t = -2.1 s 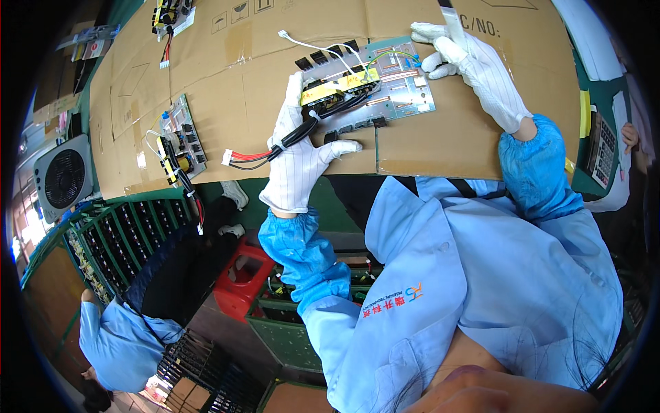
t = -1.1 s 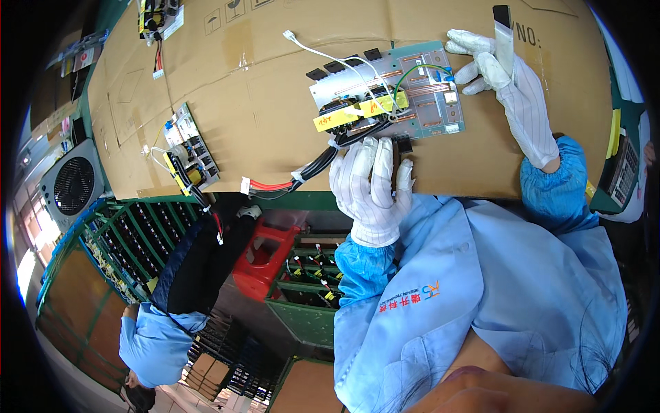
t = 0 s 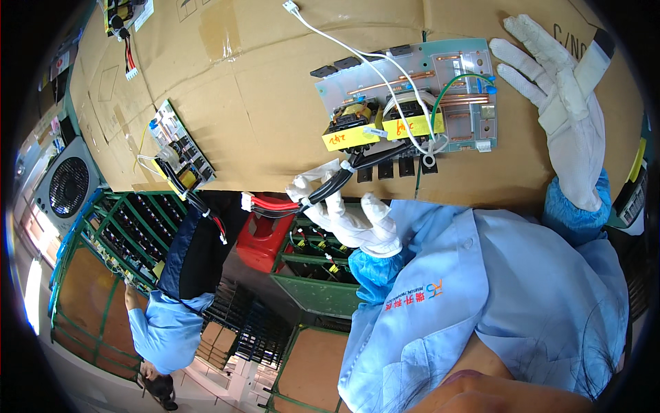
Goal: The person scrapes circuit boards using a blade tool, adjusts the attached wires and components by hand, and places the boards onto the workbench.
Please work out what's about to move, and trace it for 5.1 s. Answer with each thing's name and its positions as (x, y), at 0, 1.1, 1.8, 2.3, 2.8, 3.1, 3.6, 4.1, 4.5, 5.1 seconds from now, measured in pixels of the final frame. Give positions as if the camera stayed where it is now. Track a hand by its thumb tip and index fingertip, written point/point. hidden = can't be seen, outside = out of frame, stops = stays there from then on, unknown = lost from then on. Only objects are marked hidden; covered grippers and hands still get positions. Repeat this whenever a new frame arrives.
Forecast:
green circuit board with yellow transformers and wires: (408, 103) (394, 104) (392, 127) (391, 118) (402, 103) (403, 107) (399, 109) (403, 111) (402, 108) (382, 113)
blade tool with white-wrapped handle: (592, 64) (579, 40) (608, 98) (594, 66) (576, 52) (559, 43) (559, 43) (564, 46) (569, 48) (484, 9)
left hand: (368, 194)/(323, 177) (290, 170)/(307, 116) (320, 195)/(323, 173) (309, 198)/(325, 174) (307, 187)/(316, 160) (296, 181)/(297, 125) (287, 174)/(288, 113) (306, 186)/(301, 129) (315, 197)/(312, 139) (321, 179)/(319, 144)
right hand: (568, 59)/(522, 24) (560, 46)/(508, 12) (590, 103)/(538, 32) (576, 70)/(524, 16) (557, 71)/(505, 19) (540, 64)/(495, 22) (540, 57)/(493, 15) (546, 57)/(501, 15) (548, 56)/(501, 15) (424, 113)/(400, 58)

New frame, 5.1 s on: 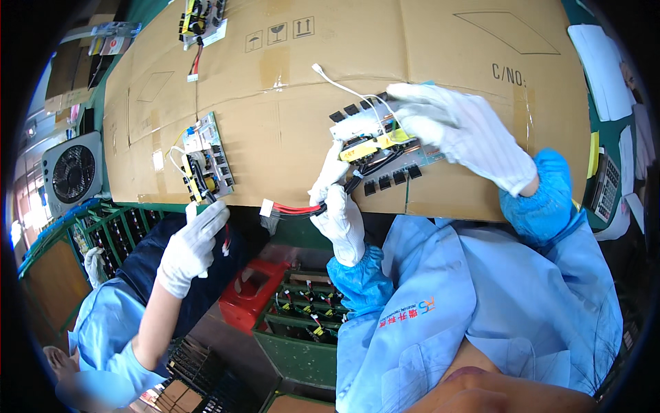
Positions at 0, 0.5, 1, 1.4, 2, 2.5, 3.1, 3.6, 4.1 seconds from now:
green circuit board with yellow transformers and wires: (384, 142) (394, 136) (394, 132) (396, 136) (395, 138) (397, 142) (397, 147) (392, 139) (398, 139)
blade tool with white-wrapped handle: (436, 52) (306, 41) (373, 64) (449, 31) (449, 62) (467, 65) (474, 65) (445, 200) (526, 90)
left hand: (335, 189)/(335, 164) (351, 177)/(340, 159) (348, 168)/(343, 153) (346, 172)/(342, 150) (335, 182)/(341, 157) (328, 184)/(334, 158) (326, 189)/(332, 158) (327, 186)/(328, 161) (326, 190)/(329, 163)
right hand: (413, 121)/(398, 95) (311, 107)/(299, 99) (335, 136)/(320, 116) (380, 112)/(332, 80) (445, 84)/(440, 78) (454, 93)/(441, 95) (453, 97)/(435, 103) (445, 163)/(437, 153) (491, 85)/(474, 56)

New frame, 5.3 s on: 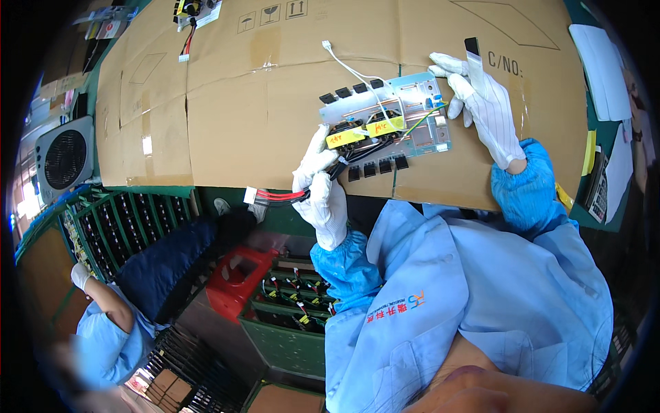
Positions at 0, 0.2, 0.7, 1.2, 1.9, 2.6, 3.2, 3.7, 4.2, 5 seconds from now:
green circuit board with yellow transformers and wires: (386, 124) (388, 124) (388, 124) (398, 121) (397, 120) (407, 123) (406, 123) (410, 135) (413, 133) (415, 131)
blade tool with white-wrapped handle: (475, 65) (477, 66) (499, 65) (499, 64) (479, 70) (500, 74) (498, 72) (412, 82) (413, 96) (413, 67)
left hand: (319, 179)/(326, 154) (334, 171)/(304, 137) (362, 170)/(299, 117) (367, 162)/(354, 109) (344, 153)/(344, 129) (357, 150)/(356, 136) (357, 146)/(356, 133) (358, 121)/(361, 148) (359, 127)/(358, 140) (358, 130)/(359, 141)
right hand: (458, 78)/(439, 59) (459, 79)/(440, 57) (478, 70)/(461, 47) (478, 68)/(462, 46) (461, 87)/(452, 81) (475, 89)/(460, 86) (474, 87)/(462, 85) (429, 91)/(406, 57) (431, 96)/(396, 78) (436, 77)/(421, 52)

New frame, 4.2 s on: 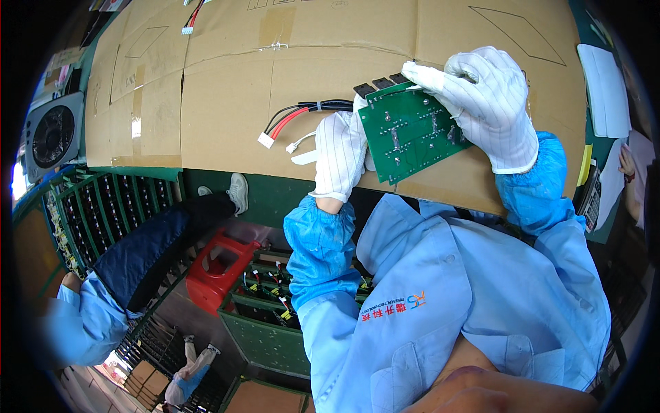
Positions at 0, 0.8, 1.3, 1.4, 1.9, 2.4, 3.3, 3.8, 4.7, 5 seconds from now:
green circuit board with yellow transformers and wires: (415, 128) (417, 126) (412, 118) (413, 116) (407, 115) (404, 115) (403, 115) (410, 120) (427, 119) (432, 115)
blade tool with white-wrapped handle: (425, 88) (428, 59) (445, 198) (444, 192) (535, 111) (498, 89) (431, 162) (516, 98) (512, 85) (513, 79)
left hand: (360, 117)/(357, 131) (359, 120)/(358, 131) (355, 114)/(353, 126) (354, 109)/(353, 126) (354, 131)/(356, 122) (349, 141)/(350, 128) (352, 134)/(348, 129) (343, 111)/(351, 134) (367, 116)/(359, 118) (378, 131)/(372, 106)
right hand: (441, 91)/(411, 67) (448, 72)/(439, 45) (462, 198)/(451, 182) (460, 195)/(450, 182) (497, 126)/(488, 101) (480, 101)/(466, 94) (436, 173)/(439, 151) (498, 99)/(477, 80) (494, 82)/(475, 73) (497, 72)/(476, 67)

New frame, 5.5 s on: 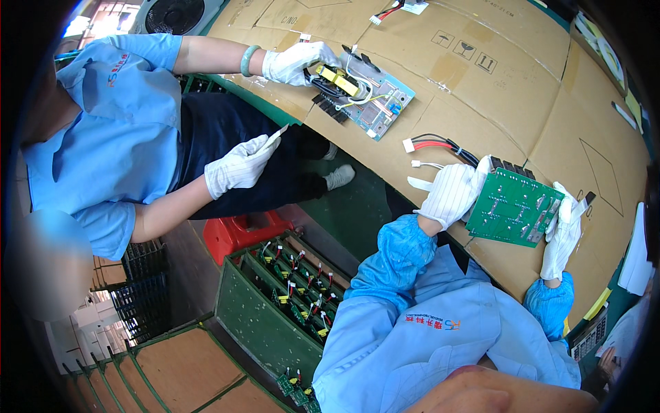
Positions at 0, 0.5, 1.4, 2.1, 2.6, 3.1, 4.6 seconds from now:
green circuit board with yellow transformers and wires: (514, 205) (512, 206) (512, 206) (512, 206) (510, 206) (509, 203) (494, 197)
left hand: (471, 195)/(477, 174) (474, 184)/(483, 155) (475, 187)/(471, 179) (467, 188)/(464, 179) (466, 183)/(463, 178) (470, 176)/(463, 175) (438, 166)/(440, 150)
right hand: (573, 200)/(558, 187) (570, 199)/(557, 187) (569, 200)/(556, 189) (567, 201)/(556, 189) (568, 199)/(555, 188) (571, 202)/(558, 189) (571, 224)/(552, 191)

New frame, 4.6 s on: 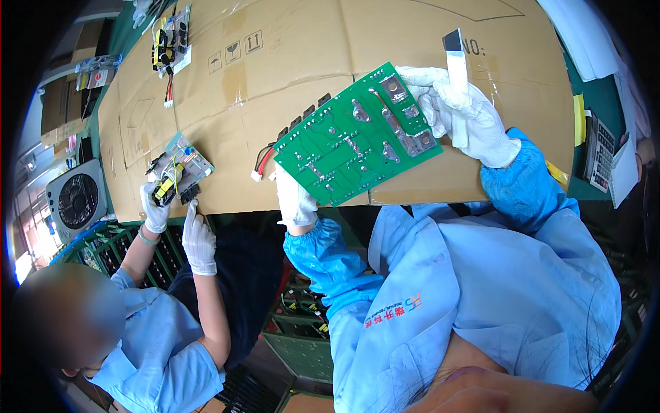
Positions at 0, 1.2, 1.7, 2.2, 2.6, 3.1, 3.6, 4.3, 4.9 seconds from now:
green circuit board with yellow transformers and wires: (357, 138) (365, 136) (359, 141) (357, 142) (360, 142) (366, 138) (369, 133) (367, 140) (364, 139)
blade tool with white-wrapped handle: (457, 72) (451, 85) (452, 118) (450, 117) (452, 108) (476, 105) (456, 67) (451, 89) (461, 79)
left hand: (301, 155)/(296, 138) (320, 155)/(317, 147) (305, 161)/(303, 145) (312, 172)/(307, 149) (313, 174)/(312, 158) (315, 163)/(313, 150) (315, 151)/(312, 144) (321, 162)/(315, 150) (317, 167)/(314, 150)
right hand: (447, 88)/(401, 77) (456, 103)/(451, 77) (457, 124)/(457, 108) (452, 123)/(454, 108) (458, 116)/(460, 100) (488, 113)/(480, 93) (444, 96)/(433, 72) (434, 109)/(422, 97) (445, 92)/(415, 85)

